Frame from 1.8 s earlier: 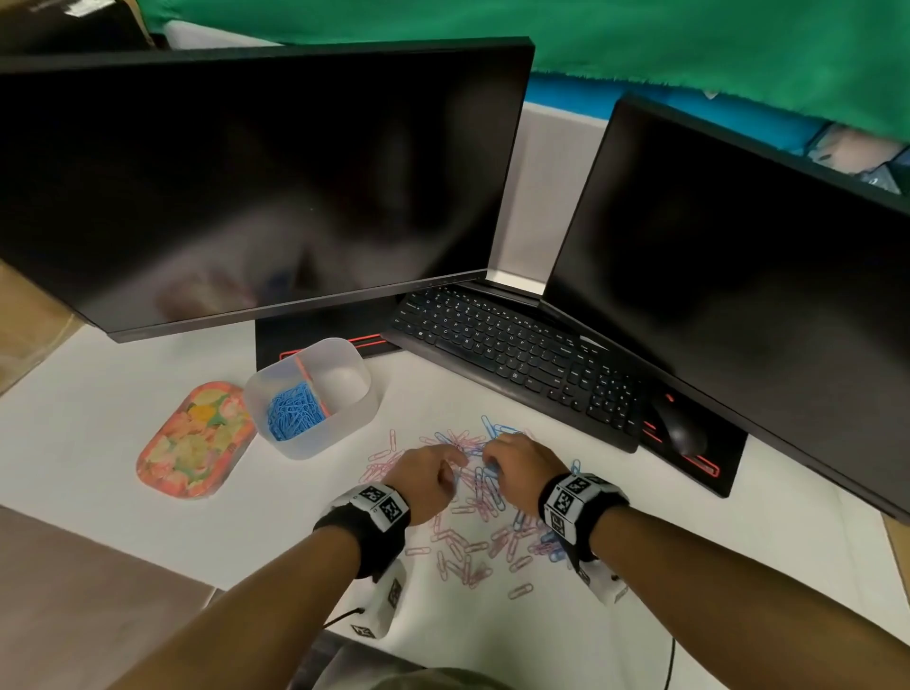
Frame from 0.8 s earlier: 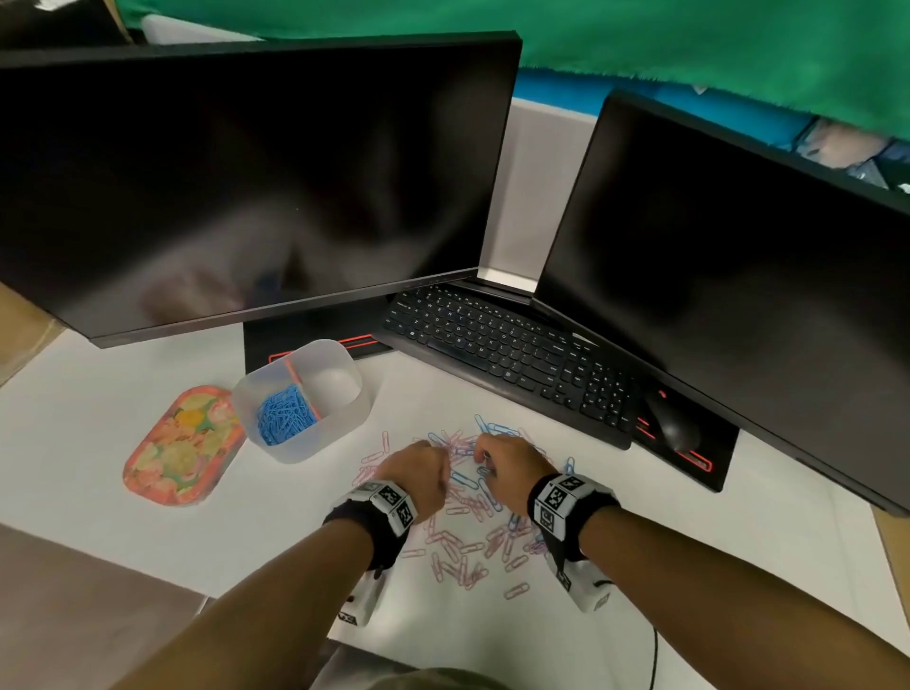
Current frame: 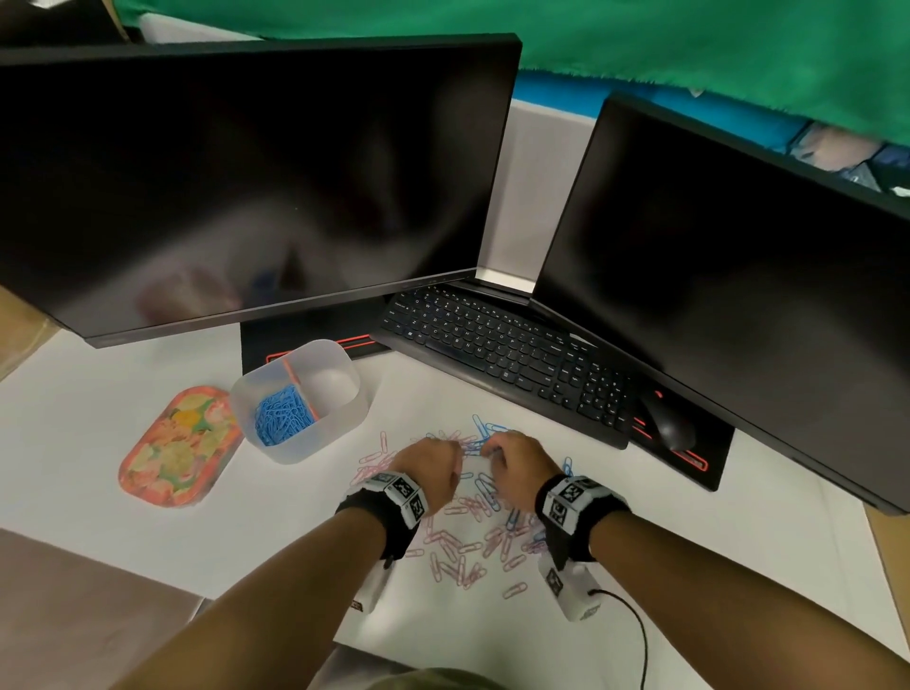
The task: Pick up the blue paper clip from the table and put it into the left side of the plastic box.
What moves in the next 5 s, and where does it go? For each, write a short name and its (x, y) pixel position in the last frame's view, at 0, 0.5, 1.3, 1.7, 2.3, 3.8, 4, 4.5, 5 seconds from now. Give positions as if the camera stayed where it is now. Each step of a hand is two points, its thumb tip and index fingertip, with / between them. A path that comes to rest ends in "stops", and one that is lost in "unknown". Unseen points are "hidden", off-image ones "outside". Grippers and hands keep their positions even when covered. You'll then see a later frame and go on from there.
bunch of blue paper clips: hidden (447, 457) (461, 465) (443, 452) (414, 431) hidden hidden hidden hidden
bunch of blue paper clips: hidden (511, 458) (519, 443) (522, 435) (469, 437) hidden hidden hidden hidden
left hand: (450, 468)/(456, 468) (452, 446)/(465, 450) (458, 474)/(470, 472) (478, 475)/(480, 475) (389, 441)/(415, 435) (452, 460)/(463, 465) (499, 479)/(503, 485) (496, 494)/(497, 491) (472, 479)/(484, 477)
right hand: (500, 453)/(483, 455) (494, 442)/(494, 450) (501, 474)/(483, 466) (524, 435)/(502, 436) (460, 418)/(458, 424) (544, 459)/(533, 464) (577, 504)/(564, 506) (558, 485)/(553, 467) (563, 480)/(548, 467)

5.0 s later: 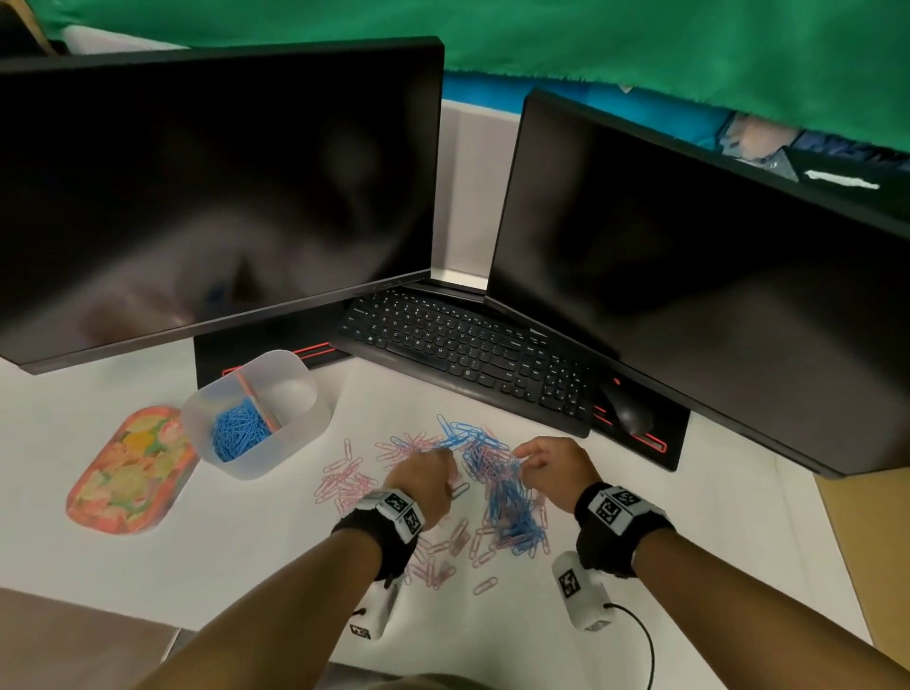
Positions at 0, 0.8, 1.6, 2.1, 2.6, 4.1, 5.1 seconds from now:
bunch of blue paper clips: (522, 461) (536, 465) (543, 476) (556, 491) (552, 489) hidden hidden
left hand: (438, 479)/(450, 476) (450, 484)/(452, 478) (461, 464)/(478, 469) (488, 495)/(481, 492) (471, 485)/(474, 487) (231, 389)/(245, 387) (379, 452)/(386, 448)
right hand: (527, 472)/(512, 460) (532, 471)/(539, 475) (538, 456)/(537, 472) (542, 465)/(535, 468) (541, 460)/(534, 465) (326, 375)/(324, 380) (448, 432)/(445, 417)

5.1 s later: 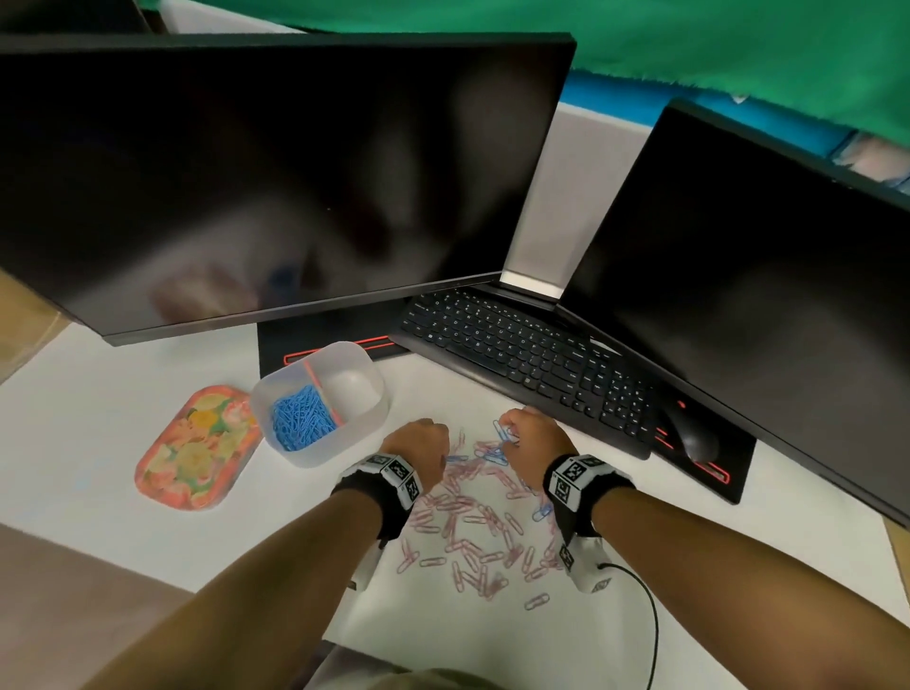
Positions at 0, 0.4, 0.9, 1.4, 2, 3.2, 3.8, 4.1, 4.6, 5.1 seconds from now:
bunch of blue paper clips: hidden hidden (447, 420) hidden hidden hidden hidden hidden (442, 449) (336, 425)
bunch of blue paper clips: (506, 432) hidden hidden hidden hidden (534, 432) (511, 441) (499, 446) (456, 436) (400, 423)
left hand: (436, 454)/(441, 450) (426, 443)/(448, 432) (451, 432)/(461, 434) (436, 444)/(455, 438) (433, 445)/(451, 439) (468, 446)/(482, 442) (477, 459)/(480, 459) (463, 450)/(475, 446) (441, 434)/(454, 440) (334, 406)/(346, 402)
right hand: (506, 440)/(502, 424) (512, 432)/(497, 421) (527, 427)/(519, 431) (529, 439)/(521, 440) (535, 427)/(528, 428) (531, 420)/(532, 425) (519, 436)/(512, 435) (508, 449)/(489, 438) (502, 453)/(495, 454) (392, 412)/(392, 412)

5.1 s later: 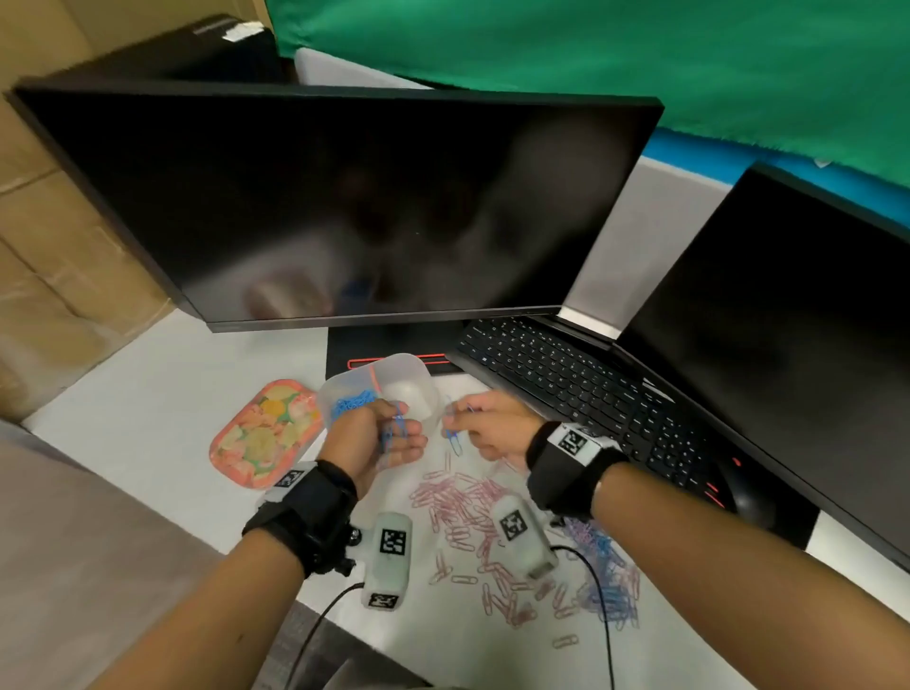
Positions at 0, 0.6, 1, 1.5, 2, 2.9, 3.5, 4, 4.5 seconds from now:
left hand: (394, 410)/(406, 408) (351, 375)/(351, 385) (421, 405)/(435, 407) (527, 478)/(541, 479) (534, 490)/(538, 481) (529, 486)/(546, 481) (555, 508)/(556, 513) (538, 482)/(551, 489) (592, 466)/(576, 472)
right hand: (446, 424)/(447, 424) (363, 383)/(362, 384) (480, 406)/(469, 399) (614, 495)/(592, 494) (579, 585)/(569, 540) (637, 527)/(622, 504) (662, 564)/(651, 549) (661, 543)/(659, 558) (639, 527)/(626, 528)

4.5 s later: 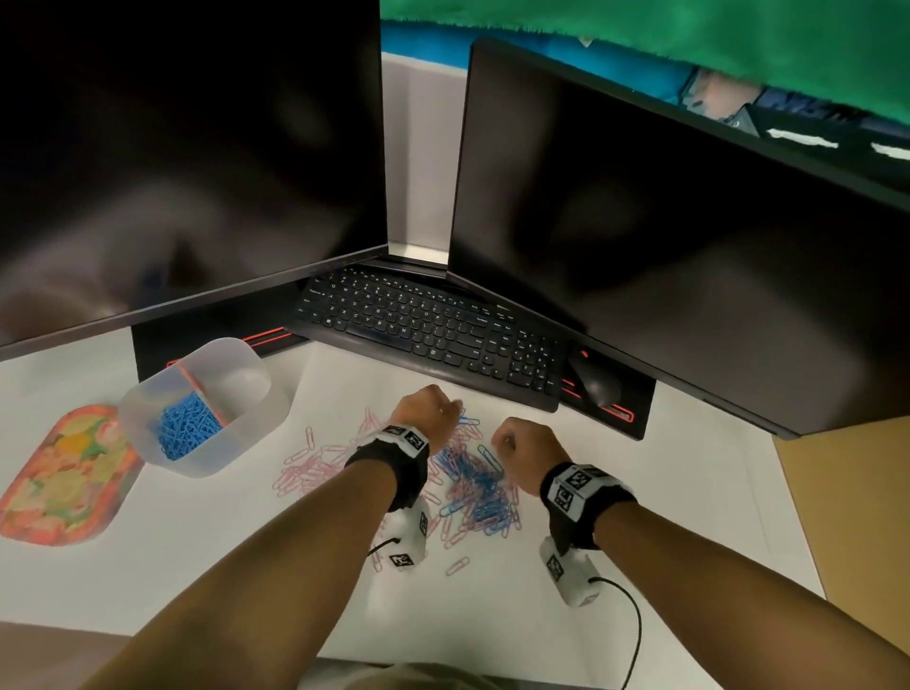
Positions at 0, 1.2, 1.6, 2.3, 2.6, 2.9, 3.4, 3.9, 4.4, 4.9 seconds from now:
bunch of blue paper clips: hidden (295, 434) (143, 439) hidden hidden hidden hidden hidden hidden hidden
bunch of blue paper clips: hidden (382, 435) (214, 417) hidden hidden hidden hidden hidden hidden hidden
left hand: (453, 398)/(443, 408) (306, 410)/(312, 417) (134, 399)/(159, 401) (206, 384)/(220, 376) (369, 405)/(382, 404) (425, 402)/(424, 397) (425, 409)/(422, 403) (400, 421)/(418, 399) (424, 442)/(433, 446) (430, 465)/(437, 465)
right hand: (507, 440)/(497, 445) (368, 415)/(359, 430) (198, 402)/(182, 411) (374, 361)/(362, 363) (484, 401)/(463, 404) (472, 444)/(460, 442) (470, 464)/(471, 466) (496, 451)/(486, 444) (469, 468)/(453, 453) (488, 461)/(489, 469)

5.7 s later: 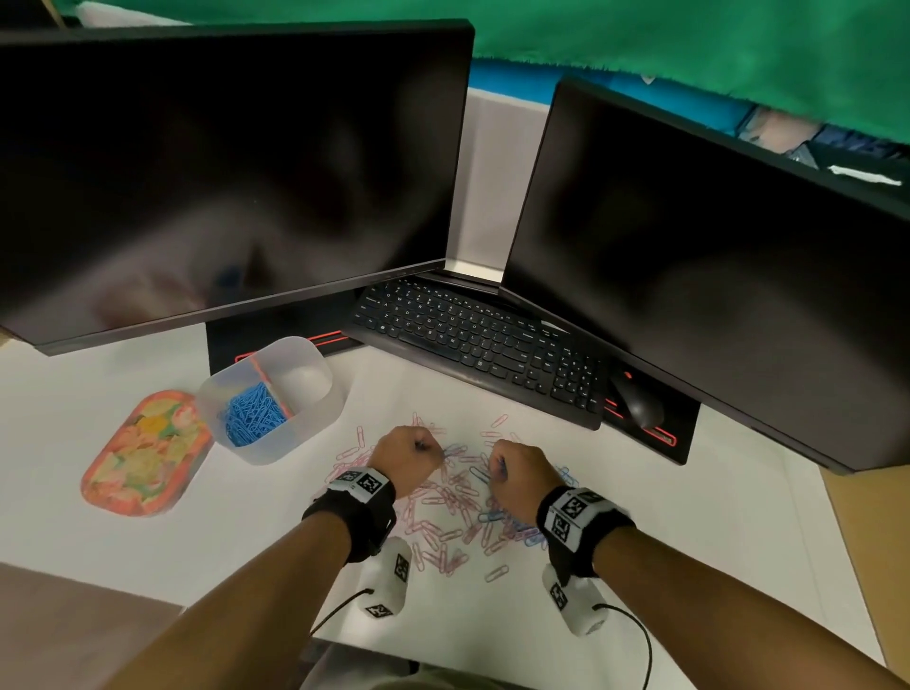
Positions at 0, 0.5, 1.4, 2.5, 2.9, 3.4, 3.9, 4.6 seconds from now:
bunch of blue paper clips: (500, 468) (479, 470) hidden hidden hidden hidden hidden hidden
left hand: (439, 454)/(442, 462) (408, 455)/(411, 458) (217, 400)/(223, 389) (489, 500)/(487, 501) (475, 487)/(485, 493) (495, 480)/(514, 480) (535, 500)/(532, 499) (503, 467)/(519, 465)
right hand: (504, 481)/(498, 481) (488, 476)/(478, 471) (266, 390)/(259, 394) (541, 535)/(535, 533) (568, 478)/(560, 462) (576, 478)/(571, 476) (582, 469)/(574, 469) (575, 477)/(558, 474)

